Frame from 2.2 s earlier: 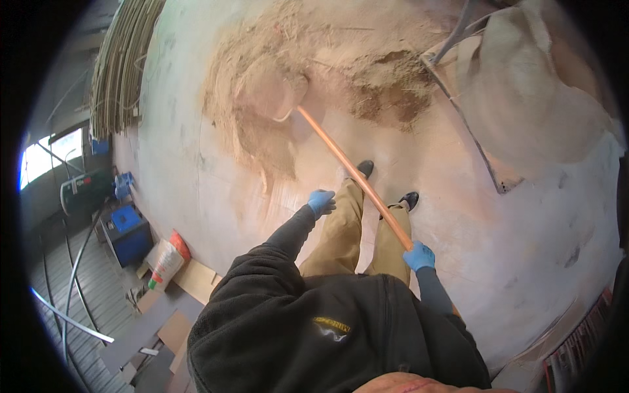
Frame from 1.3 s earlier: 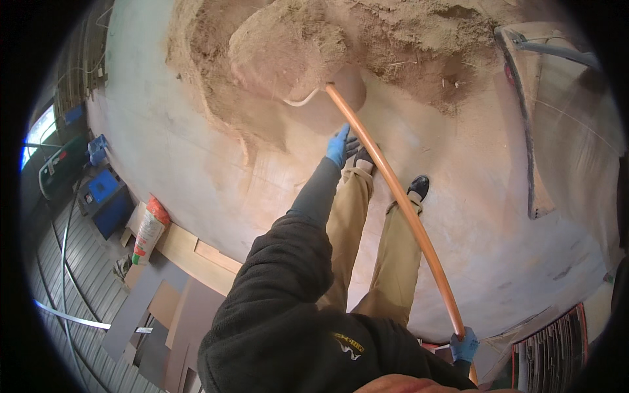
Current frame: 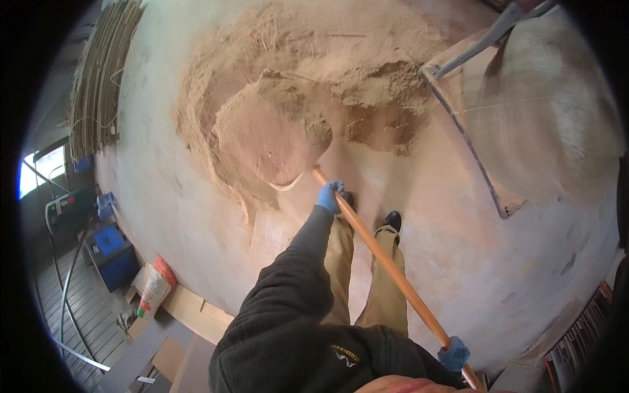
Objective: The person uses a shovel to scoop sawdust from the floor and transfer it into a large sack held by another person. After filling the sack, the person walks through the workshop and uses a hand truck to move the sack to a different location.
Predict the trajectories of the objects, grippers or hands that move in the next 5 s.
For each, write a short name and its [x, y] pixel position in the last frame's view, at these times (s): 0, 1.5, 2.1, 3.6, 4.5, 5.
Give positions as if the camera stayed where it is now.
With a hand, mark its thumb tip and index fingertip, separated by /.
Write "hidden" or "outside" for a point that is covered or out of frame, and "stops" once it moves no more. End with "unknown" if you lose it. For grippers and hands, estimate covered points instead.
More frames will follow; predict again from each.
white shovel with wooden handle: [359, 225] [409, 307] [490, 363] [600, 270] [582, 347] [301, 342]
left hand: [338, 182]/[338, 185] [417, 183]/[418, 189] [526, 180]/[520, 195] [612, 165]/[609, 158] unknown
right hand: [444, 349]/[450, 345] outside outside outside outside outside

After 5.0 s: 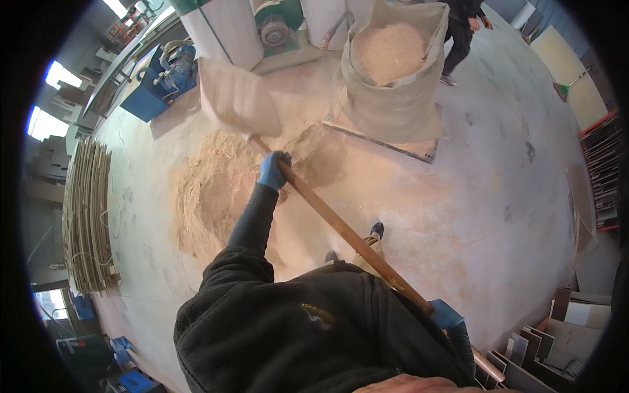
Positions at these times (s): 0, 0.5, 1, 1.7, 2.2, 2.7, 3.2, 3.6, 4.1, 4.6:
white shovel with wooden handle: [310, 195] [344, 274] [408, 328] [423, 339] [442, 347] stops
left hand: [280, 152]/[281, 153] [299, 234]/[305, 235] [357, 287]/[359, 285] [367, 302]/[369, 300] [381, 321]/[383, 319] [385, 330]/[379, 328] [381, 327]/[383, 323] [382, 327]/[383, 324] [379, 326]/[381, 324] [384, 327]/[388, 325]
right hand: [422, 321]/[422, 316] [433, 322]/[435, 315] [496, 362]/[502, 352] [507, 358]/[511, 350] [522, 350]/[525, 343] stops

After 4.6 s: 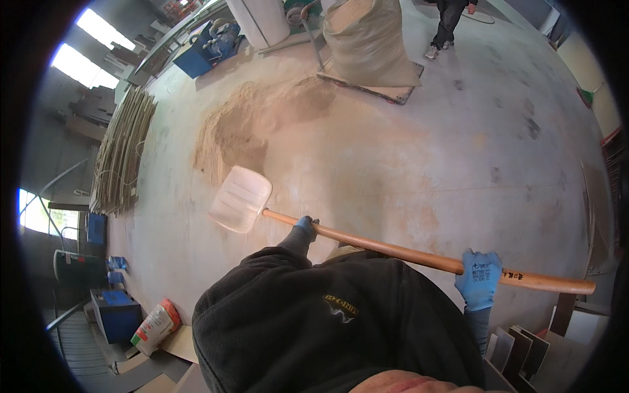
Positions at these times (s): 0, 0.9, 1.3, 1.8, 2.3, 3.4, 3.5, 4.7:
left hand: [310, 219]/[315, 219] [315, 223]/[320, 224] [314, 221]/[319, 222] [315, 222]/[320, 224] [312, 224]/[317, 225] [312, 227]/[317, 228] [312, 227]/[317, 228] [317, 228]/[322, 231]

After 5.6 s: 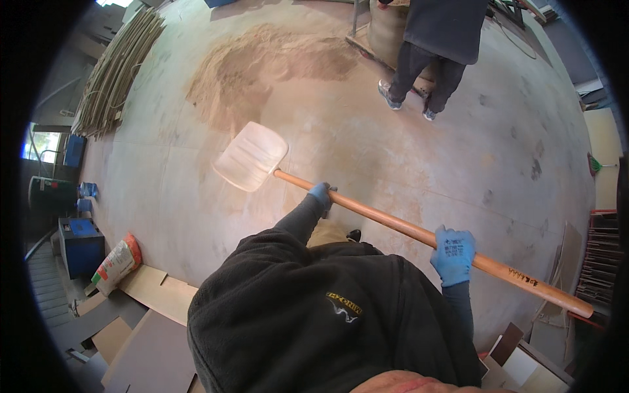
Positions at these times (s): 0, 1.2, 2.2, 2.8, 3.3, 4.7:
white shovel with wooden handle: [356, 206] [338, 185] stops
left hand: [329, 184]/[334, 187] [311, 163]/[316, 166] [316, 162]/[321, 165] [316, 161]/[322, 166] [323, 167]/[327, 169] [317, 164]/[324, 164]
right hand: [443, 246]/[444, 238] [419, 228]/[421, 222] [422, 229]/[425, 224] [421, 229]/[424, 224] [421, 226]/[425, 222] [412, 223]/[418, 218]

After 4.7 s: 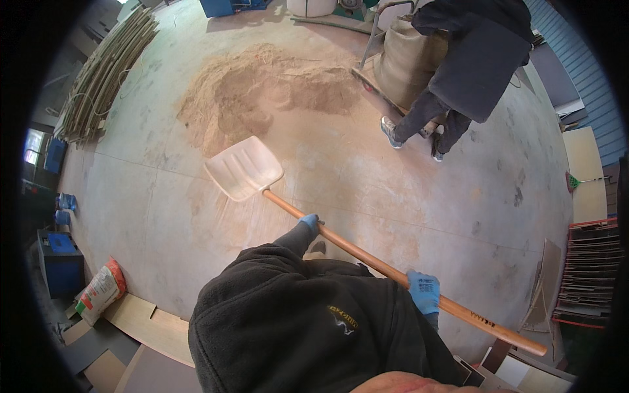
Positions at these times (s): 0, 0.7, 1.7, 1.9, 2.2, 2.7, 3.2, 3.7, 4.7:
white shovel with wooden handle: [342, 243] [359, 222] [376, 225] [394, 215] [420, 198] [414, 161] [368, 120] [357, 137] [323, 118]
left hand: [315, 217]/[322, 217] [339, 200]/[342, 203] [358, 202]/[360, 204] [378, 198]/[379, 200] [410, 190]/[409, 192] [419, 161]/[419, 162] [367, 121]/[368, 122] [352, 132]/[351, 132] [306, 106]/[306, 107]
right hand: [407, 286]/[411, 282] [445, 298]/[450, 292] [452, 300]/[457, 294] [466, 288]/[471, 283] [492, 262]/[496, 256] [513, 201]/[512, 194] [455, 143]/[456, 138] [440, 188]/[442, 183] [402, 182]/[407, 180]

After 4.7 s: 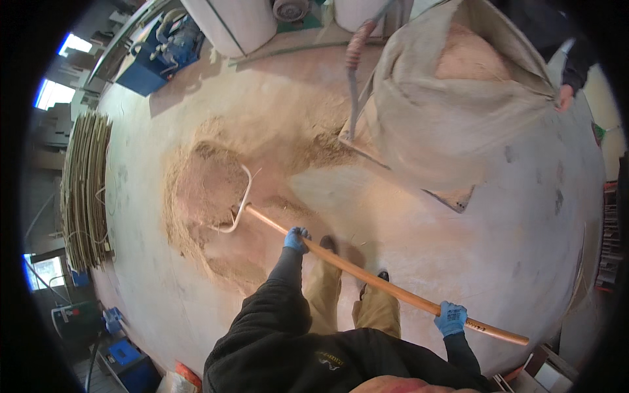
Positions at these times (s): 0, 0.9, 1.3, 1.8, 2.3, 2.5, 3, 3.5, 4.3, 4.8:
white shovel with wooden handle: [326, 255] [375, 291] [374, 293] [364, 288] [355, 282] [345, 276] [293, 261] [289, 257] [344, 307] [427, 309]
left hand: [299, 226]/[298, 229] [346, 258]/[347, 262] [347, 261]/[347, 265] [347, 263]/[346, 264] [342, 261]/[341, 265] [332, 259]/[332, 260] [283, 250]/[282, 251] [274, 245]/[275, 247] [281, 271]/[280, 271] [362, 282]/[365, 283]
right hand: [439, 316]/[444, 311] [483, 350]/[488, 345] [481, 356]/[485, 351] [475, 359]/[479, 355] [475, 345]/[480, 341] [461, 329]/[465, 326] [394, 297]/[396, 291] [396, 290]/[398, 285] [441, 332]/[441, 332] [505, 317]/[506, 314]

